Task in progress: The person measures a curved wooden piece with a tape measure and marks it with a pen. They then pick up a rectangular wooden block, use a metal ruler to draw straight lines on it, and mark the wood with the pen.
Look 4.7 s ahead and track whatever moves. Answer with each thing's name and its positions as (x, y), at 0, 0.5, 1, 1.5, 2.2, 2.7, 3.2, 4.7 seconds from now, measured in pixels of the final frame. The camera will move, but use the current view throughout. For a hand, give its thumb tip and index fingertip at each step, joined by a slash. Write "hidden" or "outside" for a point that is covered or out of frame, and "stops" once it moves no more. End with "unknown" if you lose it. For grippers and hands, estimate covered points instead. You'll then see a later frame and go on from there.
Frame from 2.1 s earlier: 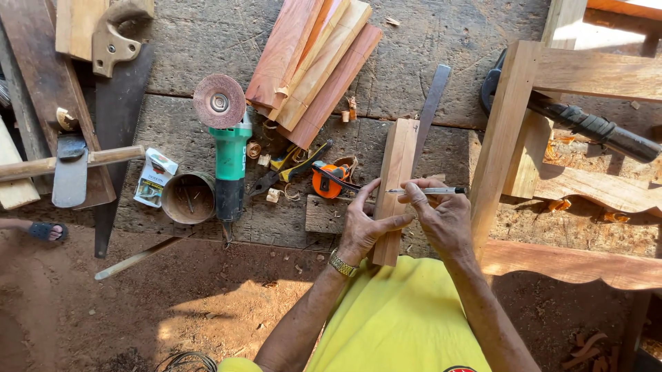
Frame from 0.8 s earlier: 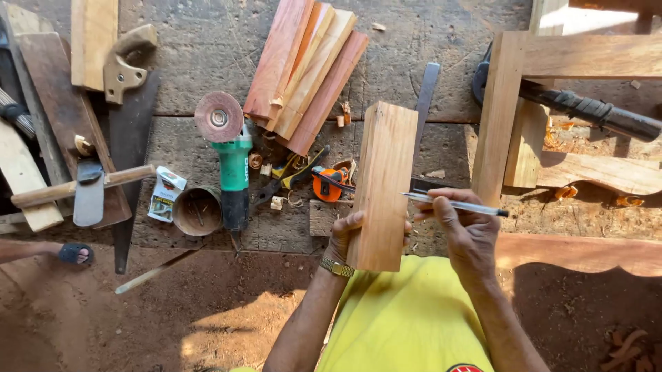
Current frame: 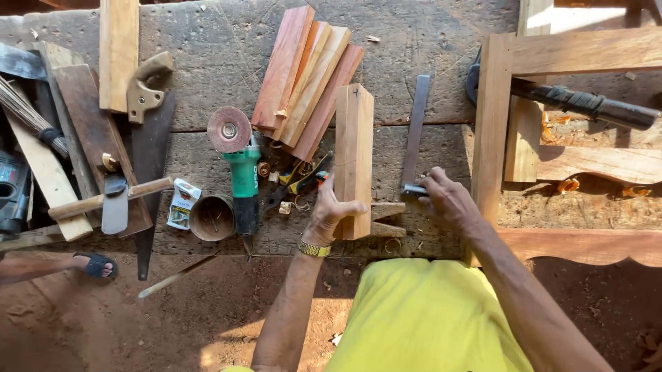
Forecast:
rectangular wooden block: (354, 161) (327, 160) (404, 176) (401, 174) (389, 184) (383, 176) (388, 175) (408, 172)
pen with black end: (416, 188) (515, 292) (489, 234) (469, 190) (433, 195) (455, 177) (469, 195) hidden
metal try square ruler with black handle: (416, 136) (500, 277) (525, 177) (537, 162) (537, 162) (537, 162) (537, 162) (512, 209)
orange tape measure: (325, 182) (325, 182) (325, 182) (325, 182) (309, 177) (289, 194) stops
left hand: (370, 212)/(358, 170) (350, 206)/(344, 188) (380, 184)/(388, 173) (375, 181)/(381, 163) (310, 187)/(303, 171) (331, 193)/(325, 158) (331, 189)/(323, 155) (395, 204)/(395, 206)
right hand: (422, 199)/(423, 186) (493, 289)/(490, 276) (525, 227)/(541, 194) (451, 195)/(472, 171) (443, 202)/(429, 180) (431, 192)/(449, 156) (446, 191)/(461, 178) (432, 228)/(431, 229)

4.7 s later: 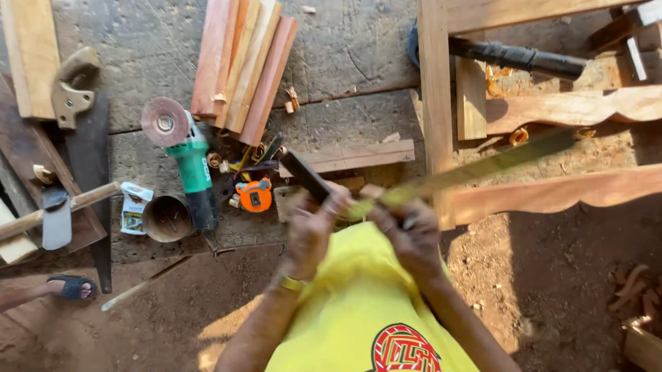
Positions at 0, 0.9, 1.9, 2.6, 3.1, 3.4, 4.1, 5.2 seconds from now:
pen with black end: hidden (429, 152) (421, 151) (406, 190) (403, 179) (402, 178) (404, 177) (404, 149)
metal try square ruler with black handle: (455, 178) (342, 150) (341, 148) (338, 153) (338, 152) stops
left hand: (341, 192)/(342, 194) (317, 155)/(271, 102) (319, 156)/(303, 150) (315, 157)/(300, 152) (314, 158)/(299, 152) (313, 158)/(299, 152) (314, 157)/(299, 152) (304, 160)/(288, 154)
right hand: (380, 210)/(381, 210) (397, 150)/(412, 151) (393, 144)/(409, 146) (389, 170)/(390, 166) (385, 163)/(390, 165) (385, 163)/(389, 165) (385, 162)/(389, 164) (390, 150)/(392, 140)

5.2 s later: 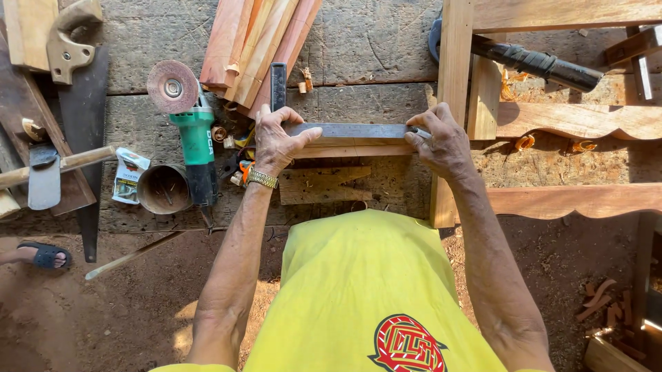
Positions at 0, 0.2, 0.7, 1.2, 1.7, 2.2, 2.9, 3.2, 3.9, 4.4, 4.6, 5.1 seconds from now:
pen with black end: (422, 134) (421, 135) (422, 133) (422, 127) (425, 125) (427, 120) (343, 164) (340, 170) (338, 168) (337, 168) (337, 168) (464, 171)
metal try square ruler with black handle: (346, 130) (347, 131) (347, 131) (345, 130) (347, 136) (345, 134) (344, 137) (343, 137) (342, 138) (341, 138) (341, 138) (317, 153)
left hand: (318, 133)/(302, 126) (318, 133)/(304, 126) (318, 133)/(303, 127) (315, 133)/(301, 127) (298, 139)/(298, 128) (296, 141)/(295, 133) (298, 140)/(297, 130) (297, 141)/(296, 131) (297, 141)/(296, 131) (296, 141)/(294, 131) (296, 141)/(295, 132) (270, 131)/(273, 128)
right hand: (408, 133)/(411, 123) (407, 135)/(410, 125) (406, 135)/(408, 124) (404, 133)/(408, 123) (408, 137)/(413, 127) (409, 136)/(412, 124) (326, 156)/(331, 152) (322, 159)/(330, 158) (322, 156)/(328, 156) (321, 155)/(325, 156) (320, 156)/(325, 157) (454, 129)/(442, 130)

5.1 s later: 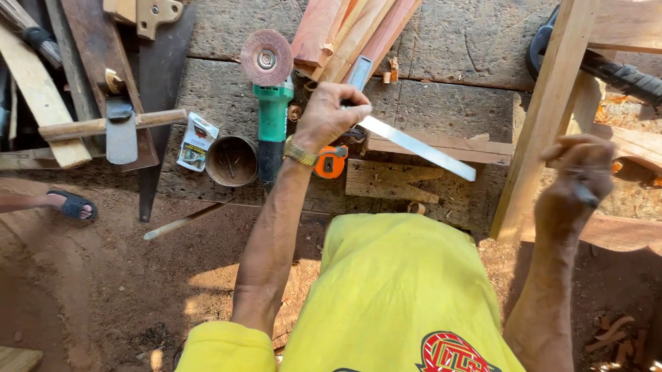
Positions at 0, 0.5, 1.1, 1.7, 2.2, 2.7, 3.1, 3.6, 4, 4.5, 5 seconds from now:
pen with black end: (581, 191) (417, 101) (401, 104) (408, 103) outside (544, 269) (526, 209) (492, 180) stops
metal try square ruler with black handle: (411, 144) (333, 127) (325, 122) (326, 123) (625, 161) (602, 155) (514, 118) (493, 100) stops
left hand: (367, 112)/(369, 110) (277, 108)/(271, 104) (269, 103)/(263, 99) (271, 101)/(264, 96) (465, 154)/(468, 125) (548, 256)/(572, 207) (492, 202)/(503, 178) (454, 178)/(496, 148) (447, 172)/(486, 151) stops
right hand: (587, 147)/(558, 145) (400, 117)/(403, 112) (396, 128)/(395, 123) (406, 122)/(403, 123) outside (517, 243)/(550, 214) (503, 195)/(492, 193) (472, 166)/(467, 170) stops

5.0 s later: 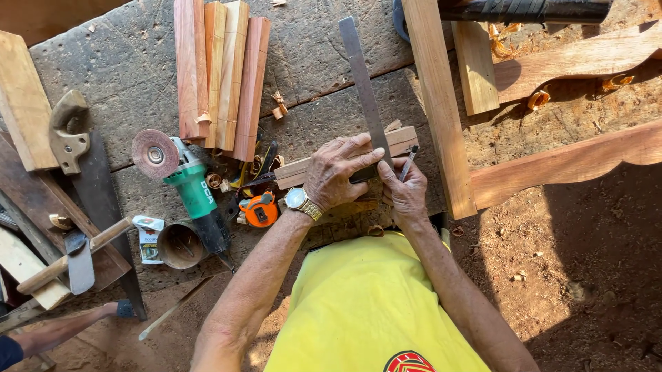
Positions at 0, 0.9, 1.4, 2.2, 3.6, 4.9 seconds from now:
pen with black end: (408, 166) (406, 166) (437, 178) (398, 166) hidden (300, 219)
metal try square ruler with black handle: (366, 95) (364, 93) (360, 96) (359, 98) (340, 119) (288, 134)
left hand: (364, 178)/(383, 151) (361, 180)/(382, 150) (349, 176)/(376, 153) (350, 177)/(374, 155) (347, 267)/(306, 222) (311, 199)/(316, 200)
right hand: (384, 163)/(384, 167) (382, 164)/(384, 168) (444, 164)/(418, 161) (391, 159)/(381, 151) (354, 213)/(361, 193) (336, 212)/(310, 176)

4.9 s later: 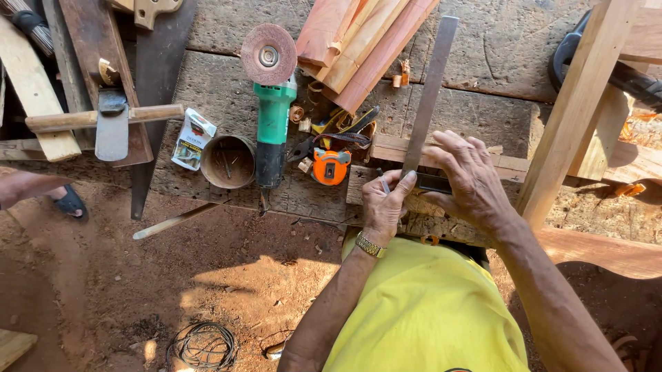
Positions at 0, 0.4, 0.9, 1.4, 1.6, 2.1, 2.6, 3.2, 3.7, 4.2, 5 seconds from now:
pen with black end: (386, 187) (385, 183) (387, 183) (388, 184) (388, 183) (387, 183) (377, 189) (393, 168) (394, 167) (347, 171) (436, 141)
metal try square ruler with black handle: (428, 100) (425, 99) (425, 98) (424, 96) (424, 96) (424, 96) (424, 95) (423, 96) (424, 96) (422, 97) (656, 228)
left hand: (413, 174)/(412, 177) (412, 169)/(410, 172) (414, 166)/(411, 171) (412, 165)/(410, 170) (412, 164)/(410, 169) (413, 165)/(410, 169) (405, 171)/(393, 178) (397, 161)/(405, 152) (402, 160)/(407, 154) (361, 160)/(359, 176) (444, 151)/(446, 155)
right hand: (422, 197)/(427, 152) (419, 192)/(411, 153) (416, 187)/(412, 151) (417, 186)/(413, 152) (417, 186)/(411, 152) (418, 186)/(412, 153) (418, 184)/(410, 151) (427, 181)/(410, 151) (429, 182)/(412, 151) (419, 181)/(409, 151) (647, 304)/(637, 283)

